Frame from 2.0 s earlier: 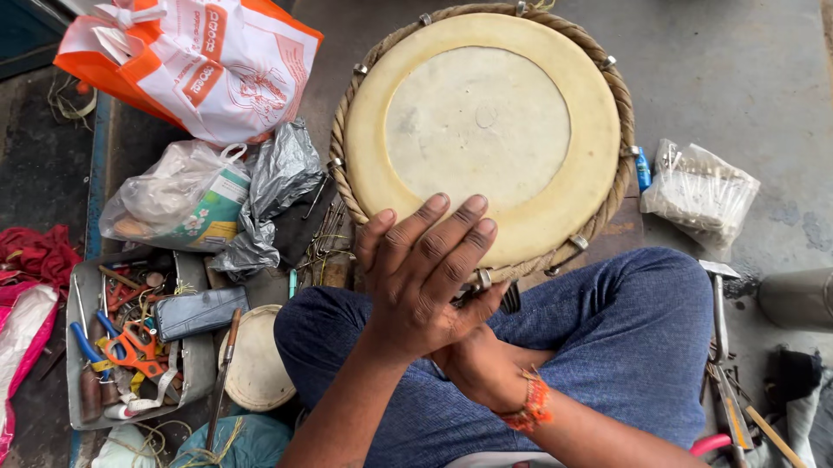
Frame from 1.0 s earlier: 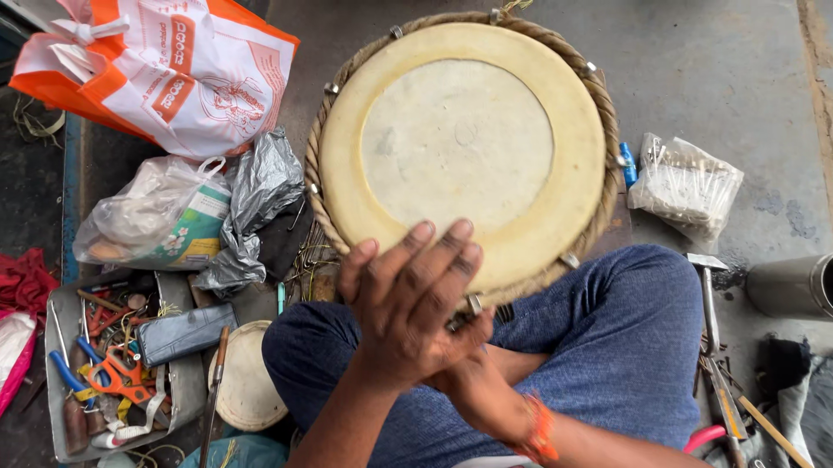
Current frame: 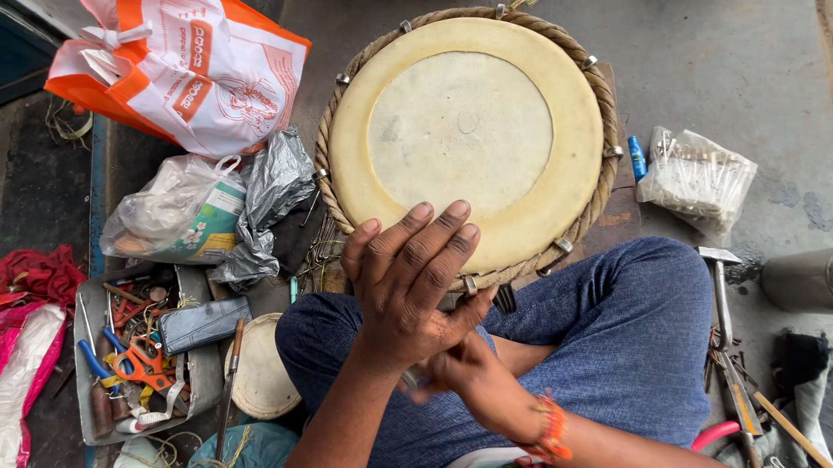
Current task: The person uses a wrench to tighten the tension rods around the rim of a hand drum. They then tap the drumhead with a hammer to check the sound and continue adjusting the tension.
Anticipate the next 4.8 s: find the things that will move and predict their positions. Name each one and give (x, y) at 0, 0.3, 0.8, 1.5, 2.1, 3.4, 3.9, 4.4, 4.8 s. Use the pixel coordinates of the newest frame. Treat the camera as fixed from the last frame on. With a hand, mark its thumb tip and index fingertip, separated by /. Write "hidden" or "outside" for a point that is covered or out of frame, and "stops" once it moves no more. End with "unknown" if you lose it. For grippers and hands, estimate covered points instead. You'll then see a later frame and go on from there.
rope-rimmed hand drum with cream head: (466, 147) (467, 145) (462, 142) (458, 133) (457, 140) (449, 136) (445, 143) stops
small steel open-ended wrench: (422, 372) (465, 376) (469, 372) (520, 310) (412, 360) hidden (512, 336) (514, 323) (516, 314)
left hand: (494, 282)/(470, 233) (489, 289)/(473, 238) (488, 278)/(467, 230) (483, 272)/(467, 227) (488, 284)/(464, 233) (507, 267)/(487, 227) (483, 274)/(464, 241) (485, 276)/(465, 241) (486, 277)/(471, 243)
right hand: (428, 354)/(415, 338) (474, 344)/(457, 339) (468, 384)/(458, 382) (531, 309)/(529, 323) (432, 338)/(414, 319) (455, 325)/(437, 316) (511, 339)/(499, 344) (426, 337)/(408, 323) (520, 310)/(529, 334)

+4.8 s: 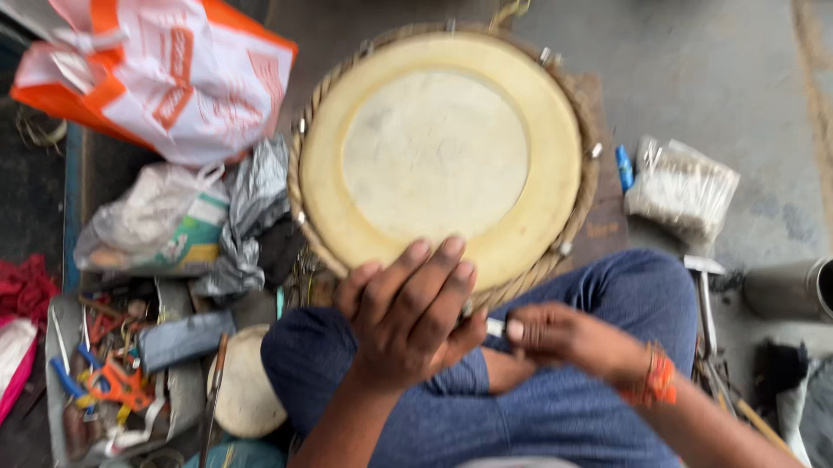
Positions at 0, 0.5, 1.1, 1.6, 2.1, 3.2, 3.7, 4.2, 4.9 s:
small steel open-ended wrench: (513, 331) (507, 348) (500, 368) (451, 393) (471, 404) hidden (509, 344) (414, 396) (417, 401)
left hand: (486, 302)/(471, 268) (486, 302)/(469, 265) (482, 297)/(467, 264) (484, 309)/(469, 271) (485, 299)/(471, 264) (482, 305)/(466, 267) (479, 303)/(466, 270) (475, 315)/(459, 275) (475, 312)/(458, 270)
right hand: (517, 328)/(527, 352) (426, 354)/(403, 343) (499, 381)/(488, 380) (461, 350)/(444, 352) (472, 428)/(455, 413) (432, 358)/(417, 342) (511, 347)/(514, 362) (446, 366)/(423, 363) (434, 393)/(418, 381)

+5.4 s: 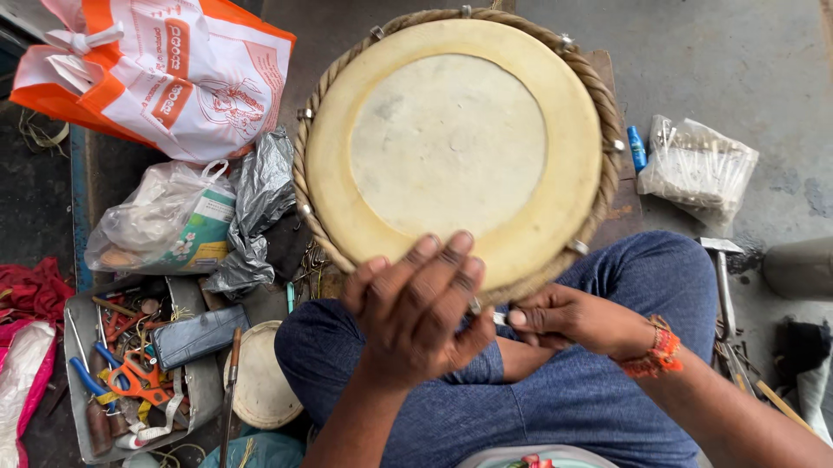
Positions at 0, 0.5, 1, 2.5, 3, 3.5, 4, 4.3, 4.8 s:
small steel open-ended wrench: (517, 321) (487, 386) hidden (482, 392) (474, 394) (466, 397) (440, 402) (468, 374) (509, 333)
left hand: (488, 300)/(475, 268) (436, 313)/(430, 246) (525, 304)/(497, 254) (497, 308)/(476, 262) (498, 320)/(477, 274) (490, 304)/(468, 264) (497, 311)/(473, 271) (500, 311)/(473, 269) (494, 319)/(470, 276)
right hand: (513, 322)/(531, 350) (485, 393)/(471, 396) (473, 350)/(459, 356) (483, 406)/(468, 407) (479, 369)/(457, 359) (468, 391)/(451, 387) (444, 386)/(427, 366) (428, 353)/(413, 341) (508, 337)/(520, 362)

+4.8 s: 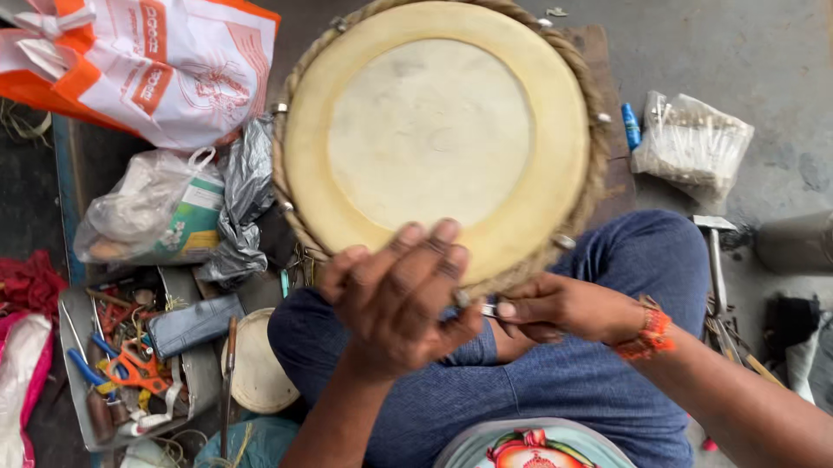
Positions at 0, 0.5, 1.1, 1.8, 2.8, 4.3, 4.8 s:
small steel open-ended wrench: (506, 312) (447, 378) (502, 322) hidden hidden (433, 385) (472, 395)
left hand: (485, 299)/(461, 256) (474, 290)/(453, 253) (478, 300)/(462, 258) (479, 294)/(459, 248) (491, 292)/(464, 250) (438, 297)/(422, 247) unknown
right hand: (506, 316)/(518, 341) (443, 380)/(438, 372) (488, 325)/(499, 348) (421, 326)/(401, 321) (431, 334)/(424, 312) (428, 383)/(434, 399) (458, 399)/(471, 418)

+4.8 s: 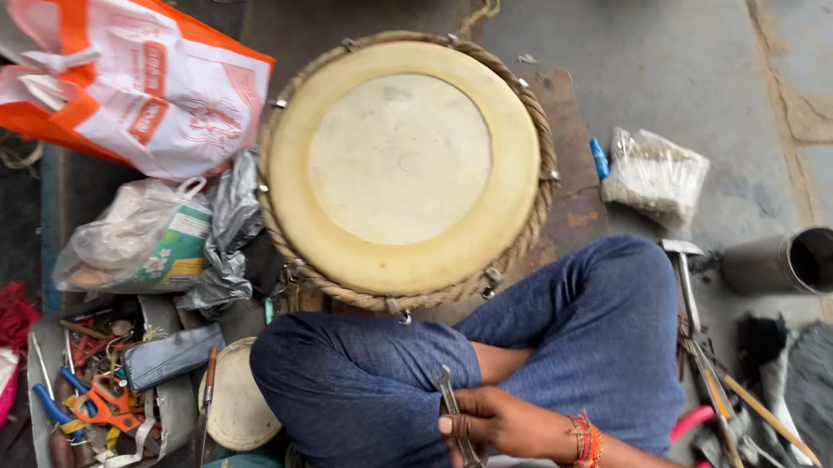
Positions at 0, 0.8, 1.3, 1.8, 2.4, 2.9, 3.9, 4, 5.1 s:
rope-rimmed hand drum with cream head: (406, 170) (386, 169) (397, 177) (404, 178) (400, 168) (402, 176) (414, 178) stops
small steel open-ended wrench: (456, 419) (481, 369) (496, 340) (476, 365) (448, 399) (466, 375) (485, 333) (475, 330) (478, 333)
right hand: (441, 423)/(455, 442) (453, 336)/(433, 333) (495, 343)/(503, 358) (415, 382)/(405, 377) (447, 409)/(437, 411) (452, 377)/(445, 375) (482, 343)/(482, 352) (488, 332)/(480, 337) (481, 330)/(510, 349)

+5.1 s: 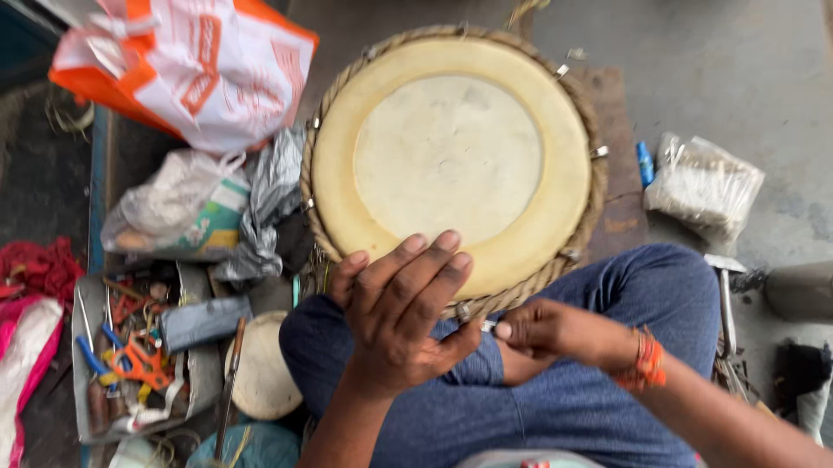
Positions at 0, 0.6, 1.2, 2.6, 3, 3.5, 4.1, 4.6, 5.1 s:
rope-rimmed hand drum with cream head: (452, 169) (467, 158) (455, 156) (452, 155) (454, 161) (454, 156) (461, 157) (452, 155) (459, 155)
small steel open-ended wrench: (502, 330) (480, 364) (528, 320) (473, 390) (470, 391) (466, 391) (519, 324) (419, 386) (513, 322)
left hand: (485, 307)/(464, 262) (497, 320)/(480, 247) (510, 299)/(493, 265) (493, 298)/(474, 263) (500, 310)/(483, 273) (488, 297)/(471, 262) (495, 298)/(484, 262) (486, 292)/(469, 257) (492, 299)/(479, 262)
right hand: (506, 327)/(533, 349) (481, 370)/(468, 372) (525, 324)/(525, 343) (475, 400)/(461, 396) (483, 373)/(464, 362) (462, 394)/(449, 398) (517, 330)/(533, 353) (435, 372)/(417, 356) (513, 321)/(529, 344)

